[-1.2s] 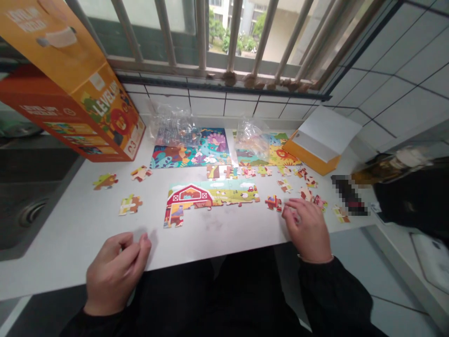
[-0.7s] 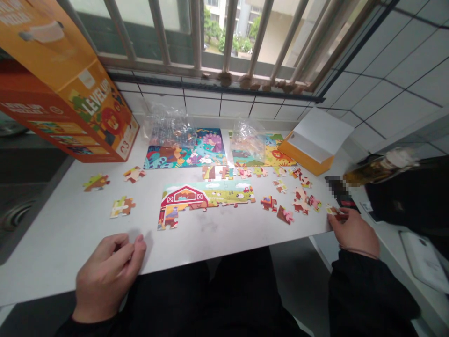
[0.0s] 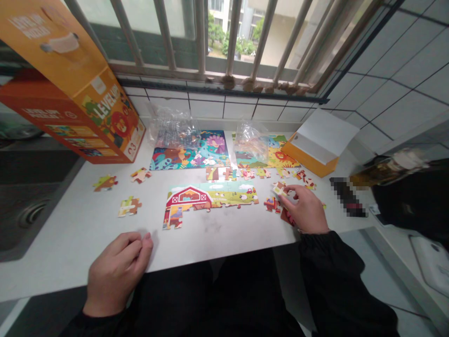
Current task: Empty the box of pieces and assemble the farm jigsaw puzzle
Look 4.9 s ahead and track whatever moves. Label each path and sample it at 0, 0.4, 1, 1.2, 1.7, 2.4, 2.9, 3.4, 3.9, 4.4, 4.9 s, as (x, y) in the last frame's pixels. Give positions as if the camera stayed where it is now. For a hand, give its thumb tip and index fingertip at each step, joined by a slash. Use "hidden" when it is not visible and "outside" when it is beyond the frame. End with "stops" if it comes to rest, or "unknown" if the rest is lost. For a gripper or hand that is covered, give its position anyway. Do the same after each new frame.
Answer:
pale yellow-green and brown puzzle piece: (279, 189) (268, 186) stops
lime green and brown puzzle piece: (105, 183) (105, 183) (105, 183) (105, 183) (107, 187) (122, 194) (173, 235) (178, 236) (183, 241) (189, 240) (205, 240)
left hand: (148, 239)/(145, 251) (149, 239)/(145, 253) (144, 234)/(142, 242) (113, 202)/(112, 189) (112, 192)/(104, 186) (130, 190)/(111, 194) (175, 239)/(165, 233) (177, 242)/(172, 241) (183, 252)/(183, 246) (189, 260)/(195, 248) (205, 260)/(214, 247)
right hand: (281, 194)/(285, 191) (274, 195)/(271, 190) (272, 208)/(272, 207) (274, 208)/(275, 208) stops

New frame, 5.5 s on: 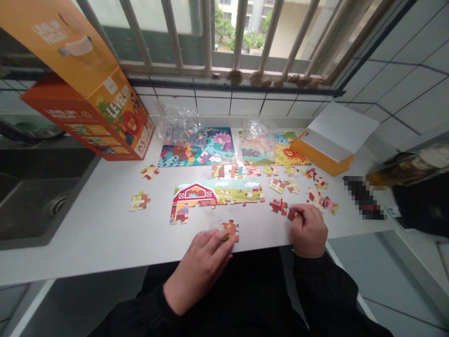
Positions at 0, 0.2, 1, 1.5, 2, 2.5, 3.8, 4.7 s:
red barn-door puzzle piece with blue bird: (279, 206) (279, 205) (254, 211) (199, 217) (193, 212) (193, 212) (190, 212) (194, 213)
left hand: (226, 252)/(236, 238) (227, 250)/(236, 237) (219, 254)/(224, 245) (176, 236)/(176, 225) (180, 238)/(183, 222) (183, 238)/(186, 221) stops
right hand: (299, 213)/(290, 212) (294, 209)/(289, 207) (259, 222)/(262, 212) (202, 228)/(204, 214) (195, 222)/(196, 218) (196, 222)/(194, 218) (196, 221)/(197, 220) (198, 222)/(191, 220)

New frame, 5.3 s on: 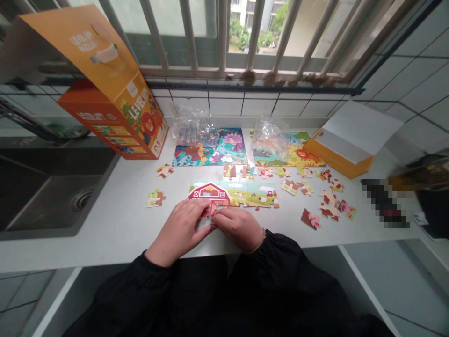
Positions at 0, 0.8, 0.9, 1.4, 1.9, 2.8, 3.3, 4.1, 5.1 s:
lime green and brown puzzle piece: hidden hidden hidden (238, 237) (238, 237) (238, 237) (238, 237) (243, 232) (244, 229)
red barn-door puzzle piece with blue bird: (210, 210) (211, 209) (211, 209) (221, 212) (210, 211) (213, 210) stops
left hand: (214, 224)/(213, 206) (211, 218)/(213, 204) (211, 218)/(213, 205) (200, 218)/(205, 200) (195, 227)/(201, 213) (202, 232)/(210, 218) (203, 234)/(211, 217) (208, 233)/(214, 220) (219, 233)/(224, 225)
right hand: (214, 221)/(215, 226) (215, 220)/(213, 223) (216, 221)/(212, 223) (232, 223)/(227, 227) (218, 224)/(216, 230) (215, 223)/(211, 222) (236, 209)/(233, 208) (247, 243)/(248, 229) (250, 237)/(249, 230)

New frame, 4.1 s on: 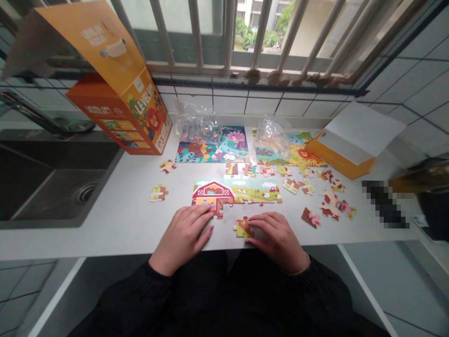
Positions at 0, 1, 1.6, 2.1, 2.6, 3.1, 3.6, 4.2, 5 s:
lime green and brown puzzle piece: (244, 227) (245, 225) (246, 225) (246, 225) (246, 225) (246, 225) (259, 223) (273, 220) (281, 211)
red and green puzzle piece with farmer figure: (328, 174) (328, 174) (328, 174) (325, 171) (328, 170) (243, 201) (230, 215) (228, 215) (229, 206)
left hand: (210, 227)/(215, 215) (220, 228)/(225, 220) (219, 227)/(225, 219) (219, 227)/(225, 219) (219, 227)/(225, 219) (219, 226)/(225, 220) (221, 232)/(226, 214) (226, 222)/(210, 229) (218, 223)/(219, 219)
right hand: (248, 239)/(248, 225) (250, 232)/(250, 226) (258, 188)/(256, 182) (317, 174)/(324, 171) (326, 171)/(335, 162) (244, 206)/(235, 195) (226, 226)/(219, 211) (269, 228)/(265, 224) (235, 221)/(234, 212)

